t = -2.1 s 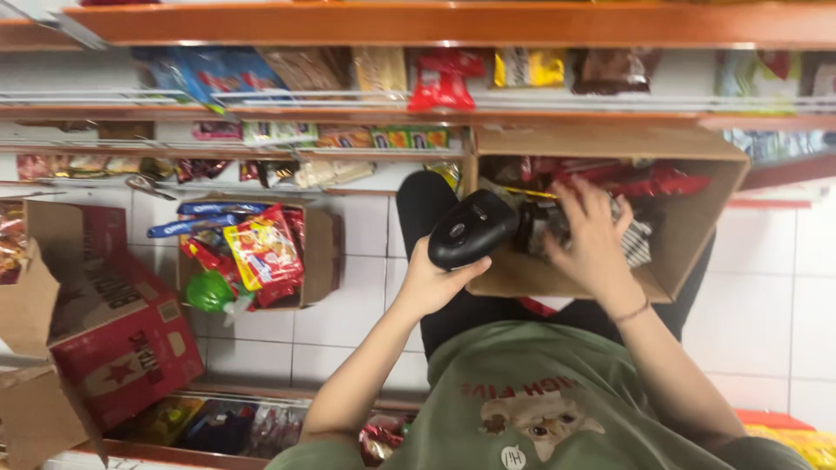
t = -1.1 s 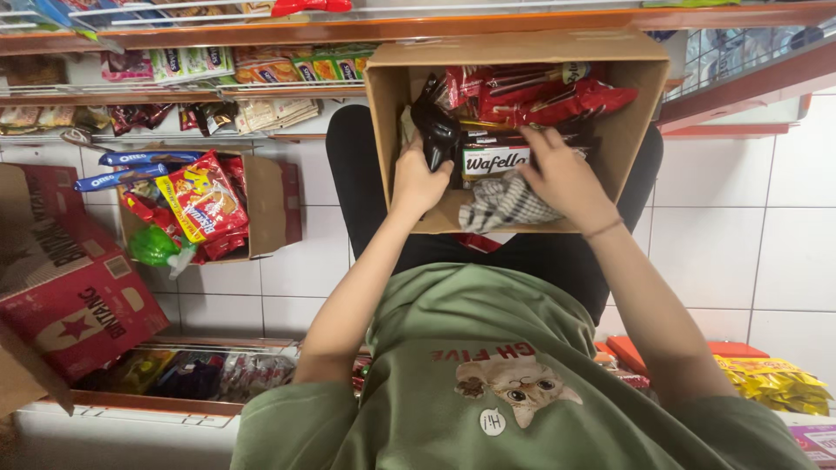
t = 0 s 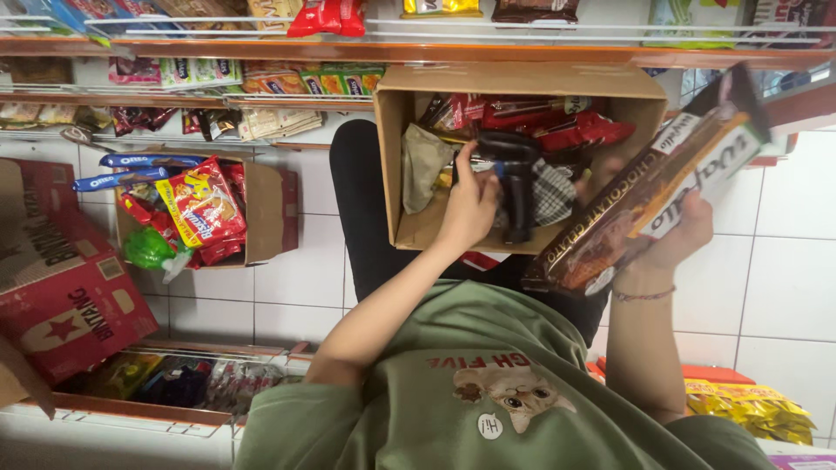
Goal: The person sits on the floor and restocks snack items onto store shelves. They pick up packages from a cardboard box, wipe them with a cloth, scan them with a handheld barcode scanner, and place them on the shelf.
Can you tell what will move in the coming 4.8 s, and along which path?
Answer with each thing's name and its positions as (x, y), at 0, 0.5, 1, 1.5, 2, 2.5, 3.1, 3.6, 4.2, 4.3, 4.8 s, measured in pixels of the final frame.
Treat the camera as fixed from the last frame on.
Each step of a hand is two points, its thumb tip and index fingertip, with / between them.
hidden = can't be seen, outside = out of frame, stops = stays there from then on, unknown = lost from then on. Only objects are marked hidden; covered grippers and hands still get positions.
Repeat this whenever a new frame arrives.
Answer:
black handheld barcode scanner: (509, 163) (531, 163) stops
olive green cloth: (422, 164) (447, 158) (478, 150) (519, 217) (456, 117) (501, 233) (476, 219) (532, 219) (478, 132) (462, 127) (450, 160)
brown Wafello chocolate wafer pack: (647, 187) (565, 212) (537, 205) (510, 190) (490, 223) (582, 132) (534, 152) (572, 161) (562, 261) (583, 261) (656, 243)
left hand: (492, 182)/(469, 142) (438, 147)/(430, 126) (485, 218)/(472, 190) (500, 229)/(496, 193) (474, 172)/(466, 109) (493, 277)/(514, 243) (496, 257)/(482, 219) (532, 291)/(568, 248) (459, 126)/(469, 119) (456, 140)/(458, 124) (505, 221)/(501, 182)
right hand: (688, 197)/(650, 147) (628, 181)/(559, 155) (582, 164)/(528, 148) (581, 159)/(508, 156) (545, 173)/(486, 165) (671, 123)/(616, 71) (562, 137)/(532, 103) (629, 168)/(551, 132) (623, 240)/(555, 211) (644, 244)/(583, 211) (714, 242)/(671, 216)

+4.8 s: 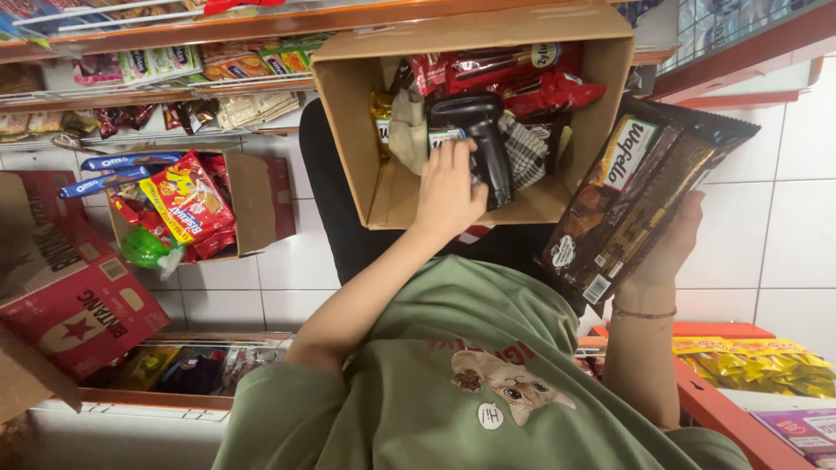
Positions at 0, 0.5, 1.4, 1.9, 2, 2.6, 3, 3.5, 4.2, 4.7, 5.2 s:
black handheld barcode scanner: (477, 127) (477, 127) (477, 127) (477, 127) (477, 127) (477, 127) (477, 127) (477, 127) (485, 129) (480, 142) (465, 166)
checkered cloth: (524, 153) (518, 161) (557, 142) (457, 182) (475, 185) (498, 191) (510, 150) (426, 112) (399, 158) stops
brown Wafello chocolate wafer pack: (640, 198) (625, 197) (551, 249) (660, 114) (613, 125) (561, 124) (526, 196) (603, 205) (623, 192) (623, 182) (595, 180)
left hand: (480, 187)/(472, 145) (479, 189)/(476, 171) (538, 215)/(548, 156) (448, 207)/(436, 161) (467, 236)/(447, 160) (513, 256)/(504, 224) (523, 243)/(534, 196) (463, 169)/(460, 130) (536, 162)/(496, 109) (505, 174)/(435, 113) (480, 220)/(480, 180)
right hand: (701, 193)/(656, 168) (685, 183)/(639, 160) (602, 166)/(551, 144) (750, 130)/(670, 53) (715, 126)/(641, 60) (631, 143)/(557, 105) (559, 185)/(523, 163) (661, 233)/(578, 164) (650, 192)/(601, 162) (632, 191)/(600, 161) (622, 213)/(577, 164)

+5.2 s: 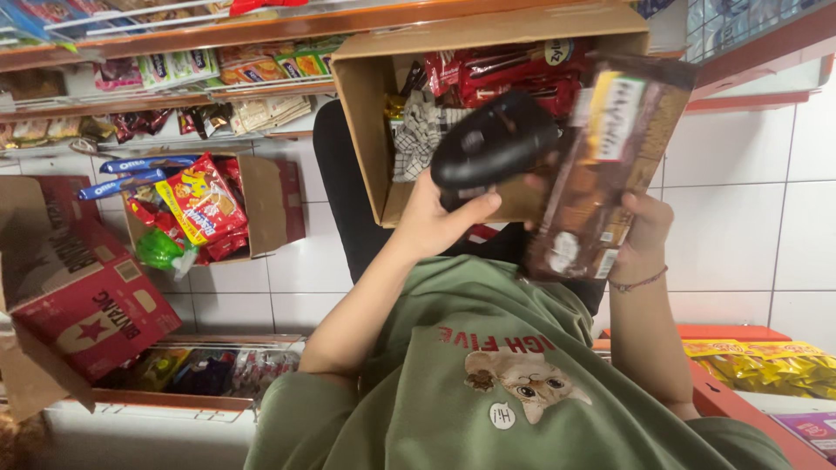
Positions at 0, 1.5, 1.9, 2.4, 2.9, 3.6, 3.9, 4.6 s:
black handheld barcode scanner: (492, 144) (445, 156) (359, 153) hidden hidden hidden hidden hidden
brown Wafello chocolate wafer pack: (609, 170) (529, 134) (492, 134) (366, 39) outside outside outside outside
left hand: (496, 210)/(496, 170) (478, 230)/(478, 172) (439, 224)/(437, 164) (326, 198)/(303, 107) (137, 137)/outside outside outside outside
right hand: (637, 201)/(590, 155) (537, 145)/(560, 63) (513, 182)/(546, 45) (439, 182)/(420, 123) (327, 52)/outside outside outside outside

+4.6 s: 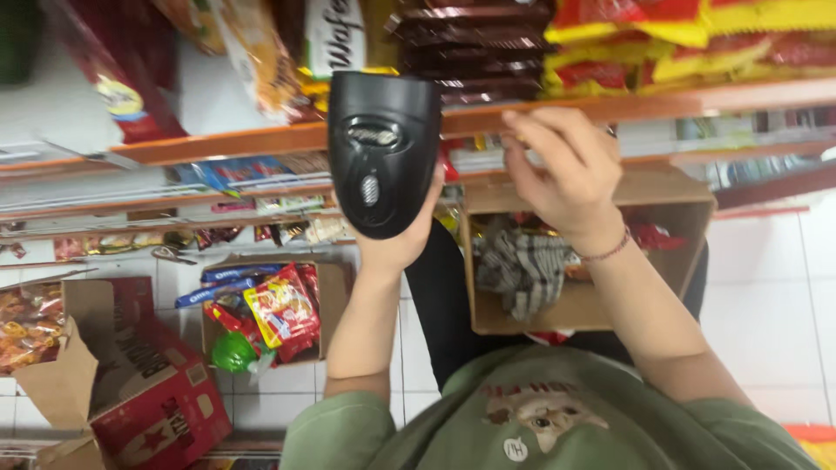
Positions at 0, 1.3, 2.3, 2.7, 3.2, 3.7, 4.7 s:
black handheld barcode scanner: (383, 151) (538, 249) (520, 242) (541, 252) (567, 271) (619, 357) (532, 293)
brown Wafello chocolate wafer pack: (575, 265) (571, 258) (661, 303) (632, 293) (634, 287) (609, 266) (580, 281)
left hand: (445, 174)/(414, 145) (550, 272)/(544, 252) (530, 272)/(529, 253) (560, 291)/(554, 246) (576, 298)/(575, 272) (597, 383)/(608, 333) (555, 332)/(546, 296)
right hand: (516, 134)/(514, 113) (575, 262)/(563, 240) (677, 331)/(660, 266) (638, 287)/(578, 287) (662, 269)/(599, 254) (643, 261)/(586, 258) (600, 295)/(602, 228)

